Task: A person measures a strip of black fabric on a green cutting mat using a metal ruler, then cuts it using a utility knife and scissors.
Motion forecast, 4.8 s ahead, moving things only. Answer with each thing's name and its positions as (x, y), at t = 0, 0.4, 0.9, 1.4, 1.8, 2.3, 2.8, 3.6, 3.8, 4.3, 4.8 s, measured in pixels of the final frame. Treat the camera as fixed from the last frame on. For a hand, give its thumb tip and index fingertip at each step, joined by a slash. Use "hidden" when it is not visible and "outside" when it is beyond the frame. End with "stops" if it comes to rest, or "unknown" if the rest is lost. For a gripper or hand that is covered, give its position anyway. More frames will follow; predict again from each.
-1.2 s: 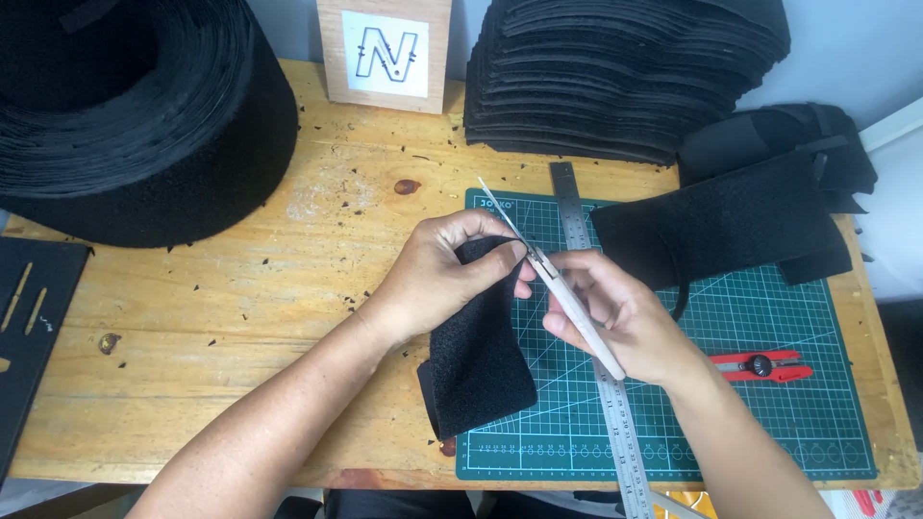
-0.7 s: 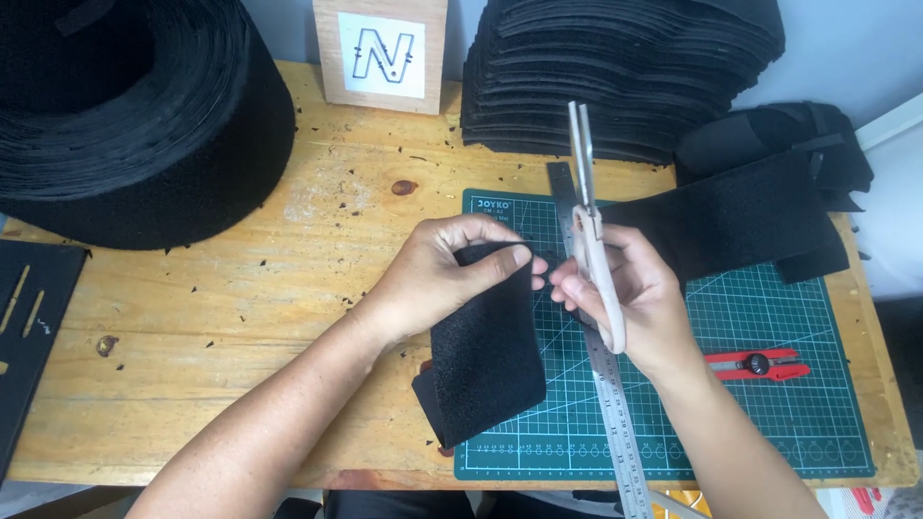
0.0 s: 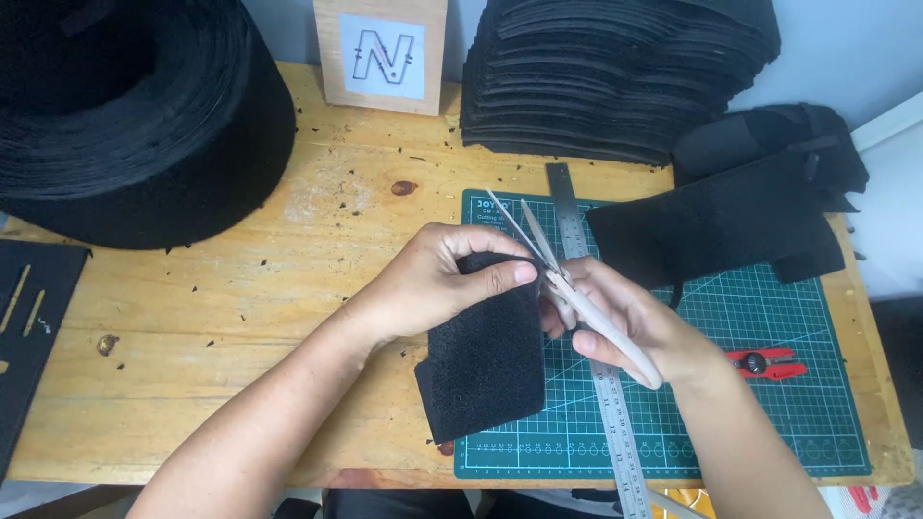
scissors with pale handles: (565, 293) (559, 291) (555, 286) (555, 283) (551, 281) (594, 238) (611, 231) (570, 240) (549, 256) (530, 270) (557, 258)
black fabric strip: (485, 349) (480, 346) (476, 346) (473, 345) (470, 343) (477, 343) (509, 344) (488, 293) (488, 287) (479, 307) (470, 308)
left hand: (530, 272)/(542, 260) (527, 263)/(536, 258) (526, 263)/(536, 257) (524, 263)/(533, 258) (518, 259)/(530, 255) (520, 261)/(531, 253) (534, 282)/(537, 236) (487, 235)/(499, 224) (490, 235)/(497, 229) (508, 243)/(516, 228) (501, 231)/(513, 221)
right hand: (565, 342)/(539, 288) (560, 339)/(535, 278) (558, 343)/(538, 286) (557, 338)/(542, 284) (550, 332)/(538, 282) (564, 291)/(573, 238) (564, 280)/(597, 223) (544, 293)/(569, 240) (529, 307)/(548, 254) (520, 320)/(527, 271) (546, 310)/(541, 269)

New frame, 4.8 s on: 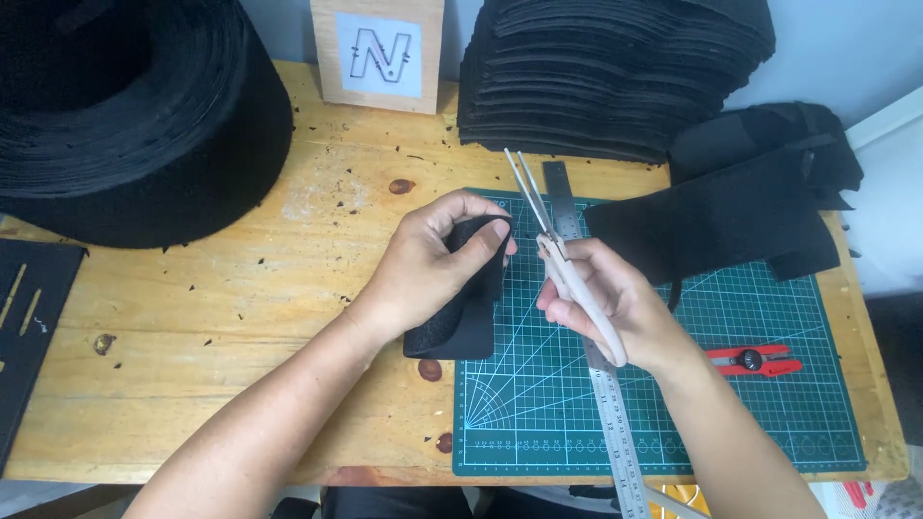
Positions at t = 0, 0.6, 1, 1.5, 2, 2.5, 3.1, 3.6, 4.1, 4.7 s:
scissors with pale handles: (555, 255) (545, 271) (548, 272) (544, 273) (540, 271) (540, 271) (538, 270) (537, 271) (536, 268) (591, 231)
left hand: (499, 229)/(511, 218) (504, 234)/(514, 222) (504, 235)/(513, 224) (507, 235)/(514, 228) (507, 234)/(511, 227) (506, 236)/(510, 230) (507, 238)/(511, 233) (511, 245)/(516, 237) (511, 245)/(518, 238) (523, 251)/(529, 238)
right hand: (544, 307)/(540, 266) (541, 324)/(532, 278) (545, 325)/(535, 274) (541, 328)/(534, 278) (535, 324)/(531, 276) (537, 321)/(532, 273) (534, 322)/(529, 274) (530, 327)/(525, 273) (532, 317)/(531, 270) (560, 290)/(575, 236)

